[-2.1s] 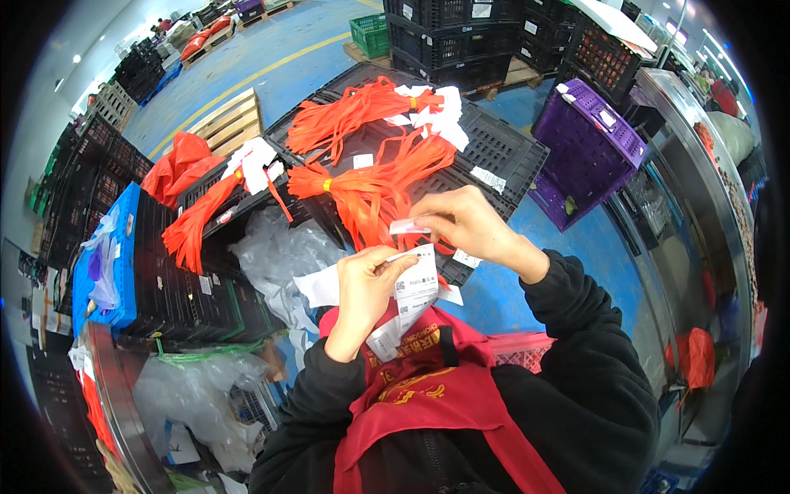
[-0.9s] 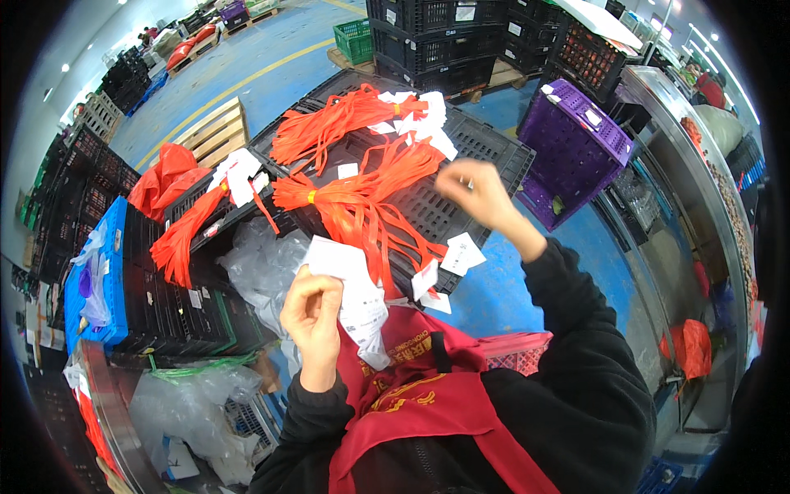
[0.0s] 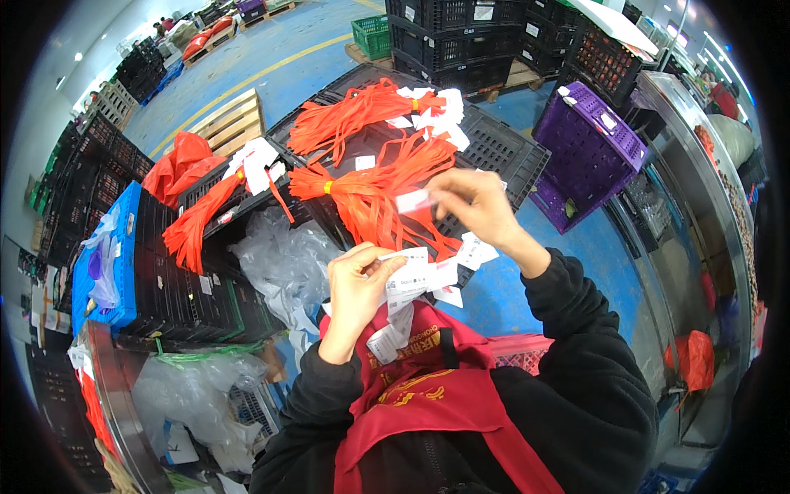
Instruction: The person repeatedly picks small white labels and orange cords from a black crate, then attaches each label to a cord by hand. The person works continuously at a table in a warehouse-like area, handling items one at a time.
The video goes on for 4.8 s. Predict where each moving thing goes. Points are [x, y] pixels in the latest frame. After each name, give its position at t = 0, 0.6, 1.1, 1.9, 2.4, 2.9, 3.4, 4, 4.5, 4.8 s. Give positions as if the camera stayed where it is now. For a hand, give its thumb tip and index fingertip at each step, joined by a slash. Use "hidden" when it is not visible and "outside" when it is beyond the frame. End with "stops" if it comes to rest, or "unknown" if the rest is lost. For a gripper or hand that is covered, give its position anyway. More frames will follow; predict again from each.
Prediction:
long strip of white printed labels: [407, 279] [414, 276] [366, 269] [383, 223] [382, 230] [385, 251] [399, 285] [401, 290] [345, 307] [370, 314]
bundle of orange cords with yellow band: [370, 195] [370, 195] [370, 195] [402, 169] [378, 188] stops
orange cord with white tag: [413, 200] [406, 241] [456, 257] [456, 257] [456, 257] [456, 257] hidden hidden hidden hidden
orange cord with white tag: hidden hidden hidden [486, 142] [482, 150] [430, 192] [400, 230] [390, 258] hidden hidden
left hand: [401, 261]/[394, 259] [400, 247]/[394, 257] [347, 258]/[321, 225] [375, 180]/[383, 167] [364, 199]/[367, 188] [387, 246]/[370, 212] [398, 261]/[390, 260] [342, 256]/[357, 262] [315, 292]/[302, 289] [336, 283]/[341, 275]
right hand: [434, 195]/[429, 191] [429, 232]/[424, 226] [454, 224]/[453, 223] [488, 139]/[495, 139] [495, 148]/[489, 140] [452, 188]/[447, 183] [425, 225]/[418, 219] [425, 258]/[427, 249] [477, 154]/[487, 148] [486, 156]/[498, 152]

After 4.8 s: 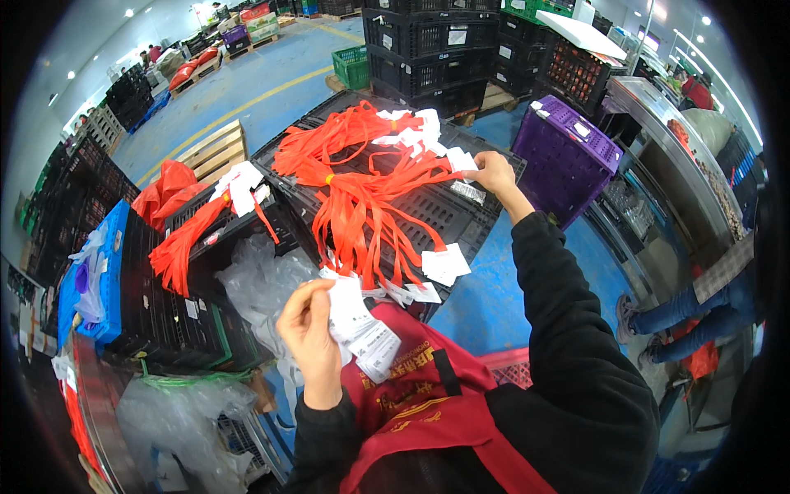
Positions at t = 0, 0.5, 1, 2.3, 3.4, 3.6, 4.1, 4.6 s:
long strip of white printed labels: [358, 324] [394, 311] [396, 311] [396, 311] [400, 291] [399, 289] [348, 306] [367, 300]
orange cord with white tag: [462, 161] [404, 229] [397, 265] [389, 274] [389, 250] [389, 250] [399, 303] hidden
left hand: [322, 293]/[327, 285] [380, 287]/[375, 272] [400, 274]/[391, 270] [388, 282]/[393, 287] [388, 257]/[392, 262] [376, 260]/[383, 275] [330, 305]/[309, 278] [359, 289]/[340, 264]
right hand: [464, 171]/[476, 167] [422, 222]/[415, 214] [409, 258]/[401, 258] [412, 269]/[395, 264] [414, 261]/[398, 246] [413, 243]/[408, 237] [442, 213]/[443, 207] [465, 157]/[473, 159]

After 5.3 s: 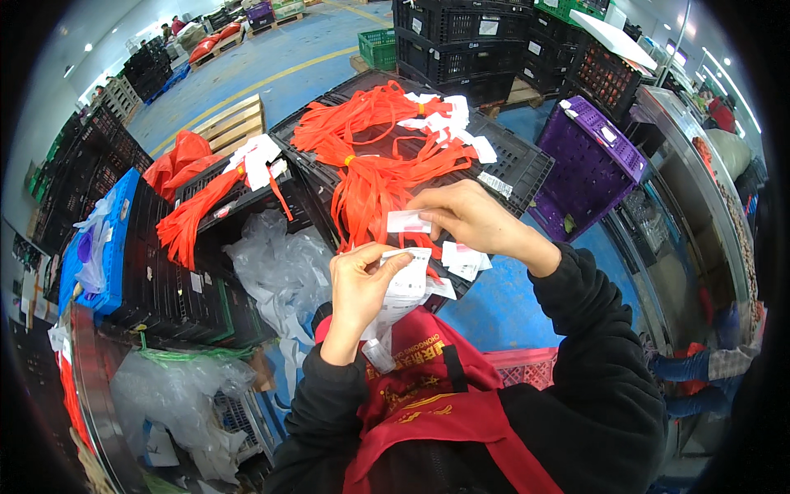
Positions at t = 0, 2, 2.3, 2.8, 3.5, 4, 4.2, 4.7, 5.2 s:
long strip of white printed labels: [405, 282] [357, 294] [380, 278] [404, 276] [414, 268] [408, 271] [401, 269] [363, 304] [357, 309]
orange cord with white tag: hidden [486, 147] [457, 147] [411, 214] [408, 232] [408, 238] [413, 229] [409, 291] [414, 301]
left hand: [405, 257]/[399, 254] [344, 270]/[338, 258] [377, 270]/[356, 234] [400, 247]/[397, 251] [410, 250]/[396, 255] [406, 247]/[390, 256] [352, 239]/[364, 260] [312, 266]/[333, 271] [301, 276]/[321, 280]
right hand: [423, 218]/[412, 213] [484, 148]/[494, 155] [475, 155]/[472, 148] [429, 212]/[422, 207] [429, 231]/[416, 225] [433, 243]/[420, 236] [448, 218]/[446, 212] [434, 313]/[435, 298] [449, 340]/[458, 317]

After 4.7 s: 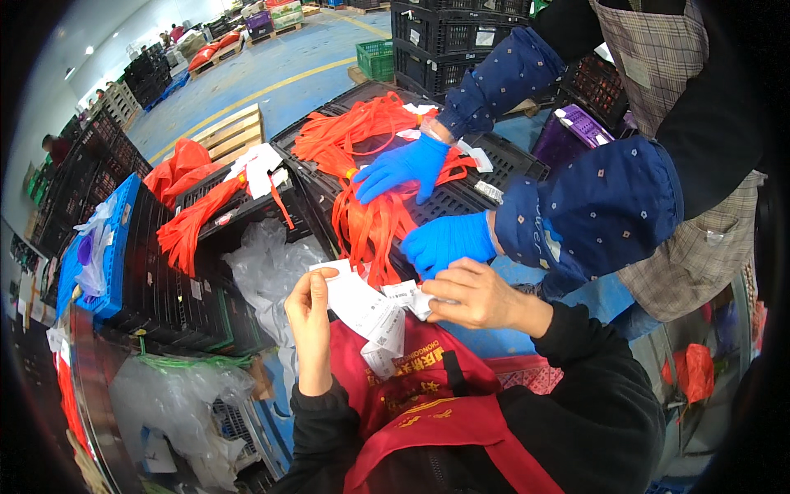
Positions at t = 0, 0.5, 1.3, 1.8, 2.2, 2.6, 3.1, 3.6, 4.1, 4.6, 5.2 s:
long strip of white printed labels: [364, 309] [359, 314] [383, 303] [353, 287] [354, 276] [365, 271] [370, 267] [416, 295] [419, 272] [416, 303] [422, 305]
orange cord with white tag: hidden hidden hidden hidden hidden hidden [479, 162] [486, 151] [482, 152] [419, 223] [410, 261]
left hand: [314, 271]/[335, 277] [303, 281]/[323, 286] [348, 272]/[349, 275] [351, 294]/[332, 257] [353, 285]/[352, 278] [352, 261]/[355, 249] [368, 273]/[368, 265] [405, 276]/[410, 255] [406, 264]/[400, 232] [411, 268]/[406, 264] [405, 271]/[394, 272]
right hand: [434, 317]/[435, 302] [450, 342]/[458, 319] [494, 233]/[505, 234] [504, 177]/[506, 179] [497, 182]/[497, 178] [507, 203]/[506, 198] [475, 177]/[488, 168] [487, 158]/[491, 161] [491, 162]/[484, 159] [441, 225]/[431, 215] [437, 254]/[431, 249]

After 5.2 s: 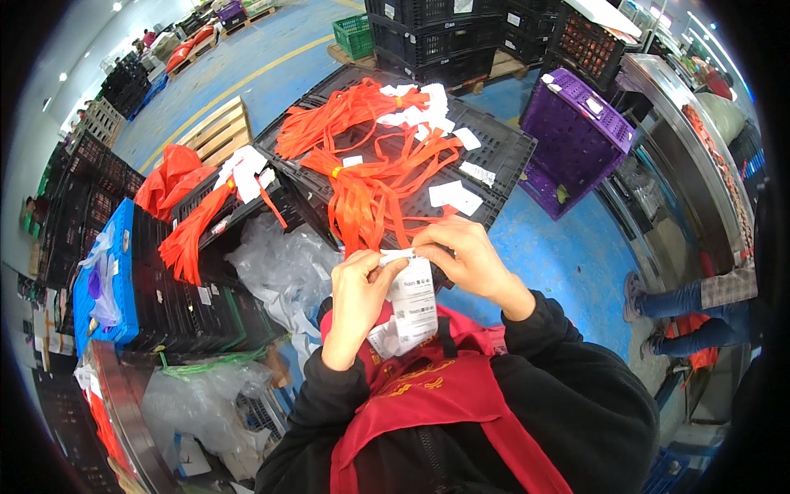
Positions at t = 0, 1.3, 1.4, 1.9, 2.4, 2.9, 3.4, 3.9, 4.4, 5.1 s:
long strip of white printed labels: [412, 296] [388, 269] [383, 263] [391, 262] [387, 271] [389, 277] [402, 276] [336, 276] [385, 281] [387, 272]
orange cord with white tag: hidden [470, 122] [467, 136] [414, 202] [405, 209] [391, 256] [393, 248] [395, 283] hidden hidden
orange cord with white tag: hidden hidden hidden hidden hidden hidden hidden hidden [465, 136] [470, 115]
left hand: [395, 263]/[384, 265] [379, 260]/[357, 230] [376, 256]/[353, 224] [384, 266]/[373, 241] [381, 259]/[373, 244] [389, 265]/[387, 259] [364, 253]/[372, 252] [312, 263]/[290, 242] [383, 283]/[364, 242] [385, 275]/[366, 231]
right hand: [422, 249]/[416, 244] [480, 132]/[486, 132] [476, 147]/[479, 144] [432, 206]/[432, 200] [425, 212]/[419, 206] [410, 249]/[397, 244] [417, 232]/[419, 228] [429, 249]/[431, 245] [463, 144]/[474, 143] [475, 125]/[475, 125]

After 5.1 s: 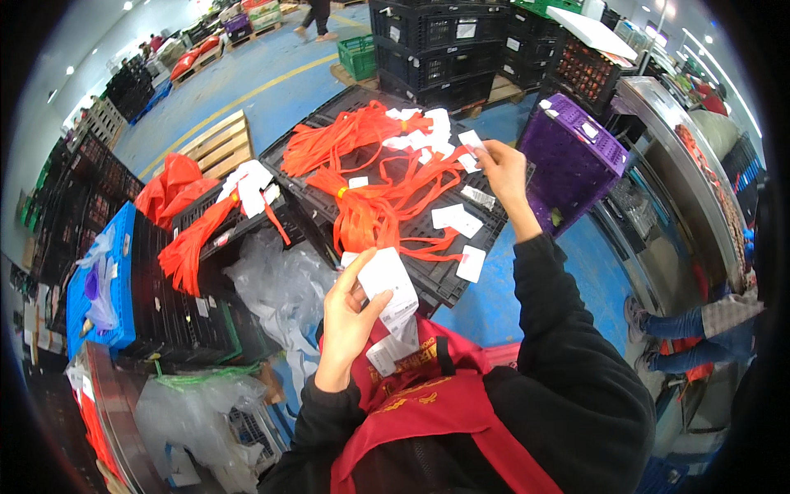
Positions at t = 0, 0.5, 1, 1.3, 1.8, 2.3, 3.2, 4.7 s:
long strip of white printed labels: [391, 290] [398, 304] [402, 295] [407, 300] [351, 294] [396, 291] [398, 307] [417, 293]
orange cord with white tag: [472, 141] [406, 241] [392, 270] [391, 272] [398, 298] hidden hidden hidden
orange cord with white tag: hidden [465, 163] [465, 163] [465, 163] [465, 163] [463, 160] [460, 158] [407, 258]
left hand: [390, 293]/[371, 250] [390, 287]/[388, 280] [390, 278]/[382, 278] [388, 278]/[381, 280] [331, 274]/[301, 250] [390, 287]/[377, 254] [381, 283]/[376, 272] [401, 269]/[387, 278]
right hand: [476, 150]/[476, 150] [422, 236]/[411, 229] [412, 265]/[399, 260] [409, 261]/[405, 253] [422, 295]/[419, 285] [464, 170]/[475, 168] [460, 166]/[467, 152] [429, 261]/[420, 248]

